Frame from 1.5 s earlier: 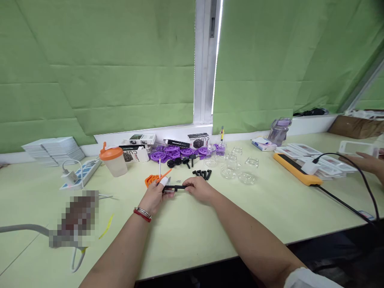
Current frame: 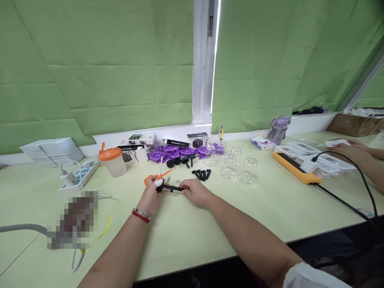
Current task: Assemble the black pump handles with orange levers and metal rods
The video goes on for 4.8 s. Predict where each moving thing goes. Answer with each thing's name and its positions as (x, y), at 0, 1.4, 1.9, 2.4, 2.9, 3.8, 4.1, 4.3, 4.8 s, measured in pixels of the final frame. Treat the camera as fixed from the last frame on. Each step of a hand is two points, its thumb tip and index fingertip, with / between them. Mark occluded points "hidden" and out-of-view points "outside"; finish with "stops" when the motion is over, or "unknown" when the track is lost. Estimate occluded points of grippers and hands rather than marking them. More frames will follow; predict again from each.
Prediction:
black pump handle with orange lever and metal rod: (169, 187) (165, 179) (169, 180) (170, 182) (171, 183) (172, 186) (165, 186) (165, 191) (167, 197)
right hand: (183, 192)/(179, 192) (172, 188)/(174, 190) (173, 187)/(175, 192) (172, 189)/(174, 193) (173, 188)/(173, 192) (174, 188)/(174, 194) (187, 181)/(185, 180) (185, 181)/(182, 180) (181, 182)/(179, 183)

